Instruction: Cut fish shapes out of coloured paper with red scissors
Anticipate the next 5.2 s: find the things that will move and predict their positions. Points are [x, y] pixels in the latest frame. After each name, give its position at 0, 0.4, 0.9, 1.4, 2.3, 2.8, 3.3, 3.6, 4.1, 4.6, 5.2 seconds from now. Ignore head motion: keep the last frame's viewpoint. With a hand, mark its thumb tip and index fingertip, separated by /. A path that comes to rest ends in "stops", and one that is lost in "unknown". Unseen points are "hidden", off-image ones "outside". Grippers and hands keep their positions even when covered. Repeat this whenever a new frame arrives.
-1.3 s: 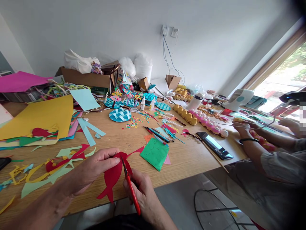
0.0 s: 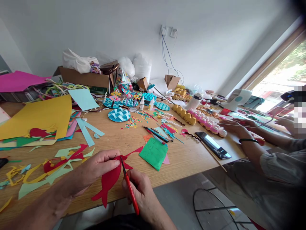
red scissors: [128, 183] [128, 182] [130, 185] [130, 183] [128, 172] [131, 153] [128, 130] [128, 129] [143, 117] [143, 119] [141, 120]
red paper fish: [109, 178] [107, 179] [100, 184] [95, 184] [95, 174] [103, 153] [114, 142] [120, 138] [133, 122] [133, 123] [131, 125]
red paper offcut: [127, 160] [127, 160] [127, 163] [126, 163] [123, 157] [121, 156] [121, 156] [121, 156] [127, 152] [129, 150] [127, 147]
left hand: [124, 162]/[118, 169] [122, 163]/[120, 168] [120, 169]/[116, 174] [117, 172]/[114, 175] [112, 166]/[110, 170] [115, 141]/[107, 148] [120, 131]/[116, 136] [119, 127]/[117, 131] [125, 151]/[124, 152] [121, 153]/[127, 153] [122, 148]/[123, 156]
right hand: [123, 178]/[129, 190] [122, 179]/[131, 191] [121, 186]/[134, 194] [124, 184]/[136, 192] [125, 175]/[133, 180] [123, 150]/[133, 164] [116, 139]/[124, 136] [121, 136]/[126, 132] [135, 120]/[139, 120] [135, 121]/[139, 121] [133, 123]/[137, 123]

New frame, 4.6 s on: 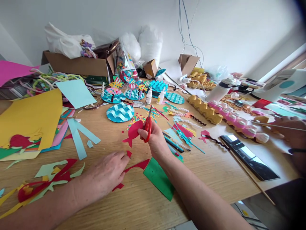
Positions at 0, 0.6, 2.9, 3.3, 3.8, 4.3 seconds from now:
red scissors: [148, 124] [146, 127] [143, 129] [136, 139] [139, 134] [138, 135]
red paper fish: [134, 130] [132, 134] [128, 138] [120, 150] [118, 152] [33, 129]
red paper offcut: [129, 168] [125, 169] hidden [58, 195] stops
left hand: [119, 169]/[128, 166] [120, 165]/[121, 174] unknown
right hand: [137, 129]/[143, 127] [134, 131]/[141, 130] [130, 135]/[138, 132] [120, 149]/[130, 141] [122, 144]/[132, 138] [123, 143]/[131, 139]

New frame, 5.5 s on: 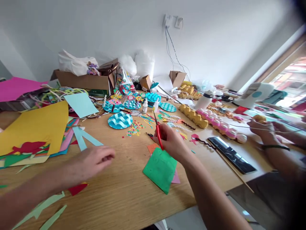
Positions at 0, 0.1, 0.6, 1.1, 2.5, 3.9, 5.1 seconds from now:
red scissors: [158, 132] [164, 139] [175, 169] [176, 168] [152, 140] [150, 132] [159, 142]
green paper sheet with fish drawings: [161, 169] [161, 169] [161, 169] [161, 169] [127, 151] [120, 140] [130, 153]
left hand: [111, 160]/[113, 162] [127, 168]/[132, 164] [148, 168]/[147, 159] [157, 167]/[156, 162] [120, 148]/[120, 143] [121, 150]/[122, 148] [127, 159]/[119, 171]
right hand: [153, 138]/[156, 137] [163, 144]/[166, 145] [175, 173]/[175, 173] [174, 170]/[175, 173] [143, 147]/[149, 145] [143, 137]/[148, 135] [145, 146]/[153, 144]

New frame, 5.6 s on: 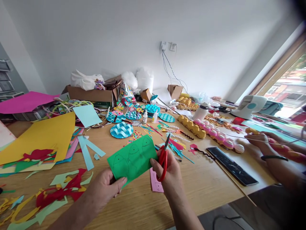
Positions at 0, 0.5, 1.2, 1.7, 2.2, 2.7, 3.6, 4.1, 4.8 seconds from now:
red scissors: [164, 157] [156, 160] [128, 209] [125, 203] [123, 205] [124, 202] [146, 156] [164, 153] [161, 158]
green paper sheet with fish drawings: [133, 160] [126, 158] [114, 152] [111, 157] [111, 157] [105, 151] [126, 190] [118, 153] [119, 153]
right hand: [150, 159]/[155, 159] [143, 159]/[149, 160] [119, 207]/[133, 220] [116, 200]/[128, 220] [115, 204]/[126, 216] [117, 203]/[128, 212] [141, 173]/[144, 162] [148, 154]/[153, 158] [149, 160]/[153, 164]

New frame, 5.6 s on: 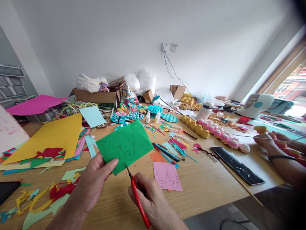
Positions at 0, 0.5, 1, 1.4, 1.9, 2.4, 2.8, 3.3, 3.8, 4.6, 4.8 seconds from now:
red scissors: [135, 190] [135, 191] [136, 193] [135, 193] [135, 194] [135, 195] [136, 195] [137, 196] [145, 197] [134, 195] [133, 194]
green paper sheet with fish drawings: [125, 146] [126, 147] [129, 153] [127, 157] [127, 159] [133, 162] [131, 163] [130, 165] [123, 161] [124, 168] [124, 169]
left hand: [122, 155]/[121, 143] [123, 155]/[122, 146] [125, 161]/[126, 154] [126, 165]/[128, 157] [126, 166]/[129, 159] [126, 167]/[132, 163] [127, 166]/[131, 163] [128, 170]/[133, 167] [124, 167]/[124, 171] [120, 170]/[124, 166] [121, 171]/[125, 168]
right hand: [130, 186]/[137, 196] [127, 186]/[137, 199] [128, 185]/[137, 201] [127, 187]/[136, 202] [129, 189]/[138, 203] [129, 188]/[135, 204] [129, 188]/[135, 205] [130, 188]/[134, 205] [139, 194]/[145, 213] [129, 193]/[134, 213] [128, 192]/[132, 211]

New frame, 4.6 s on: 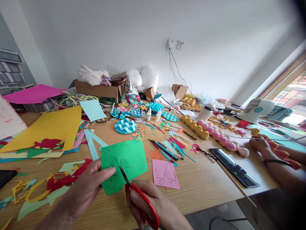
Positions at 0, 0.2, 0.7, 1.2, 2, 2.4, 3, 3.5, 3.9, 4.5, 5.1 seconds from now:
red scissors: [134, 190] [133, 190] [132, 188] [132, 188] [134, 186] [132, 188] [133, 189] [133, 190] [134, 185] [139, 160] [131, 136]
green paper sheet with fish drawings: [124, 164] [125, 164] [126, 162] [128, 164] [131, 165] [130, 166] [128, 169] [127, 171] [137, 183] stops
small green paper piece with one fish drawing: hidden hidden hidden hidden hidden hidden hidden hidden [115, 189] [122, 160] [110, 139]
left hand: [120, 165]/[125, 161] [122, 166]/[125, 163] [124, 168]/[128, 163] [125, 169]/[129, 166] [127, 170]/[130, 170] [126, 161]/[122, 155] [126, 166]/[125, 161] [123, 168]/[121, 161] [120, 170]/[121, 166] [123, 151]/[123, 149] [119, 146]/[113, 155]
right hand: [130, 188]/[133, 208] [128, 188]/[131, 206] [122, 185]/[128, 202] [124, 182]/[129, 200] [128, 182]/[130, 199] [126, 184]/[129, 200] [127, 184]/[127, 200] [126, 184]/[127, 201] [128, 176]/[129, 194] [131, 171]/[135, 163] [122, 144]/[127, 138]

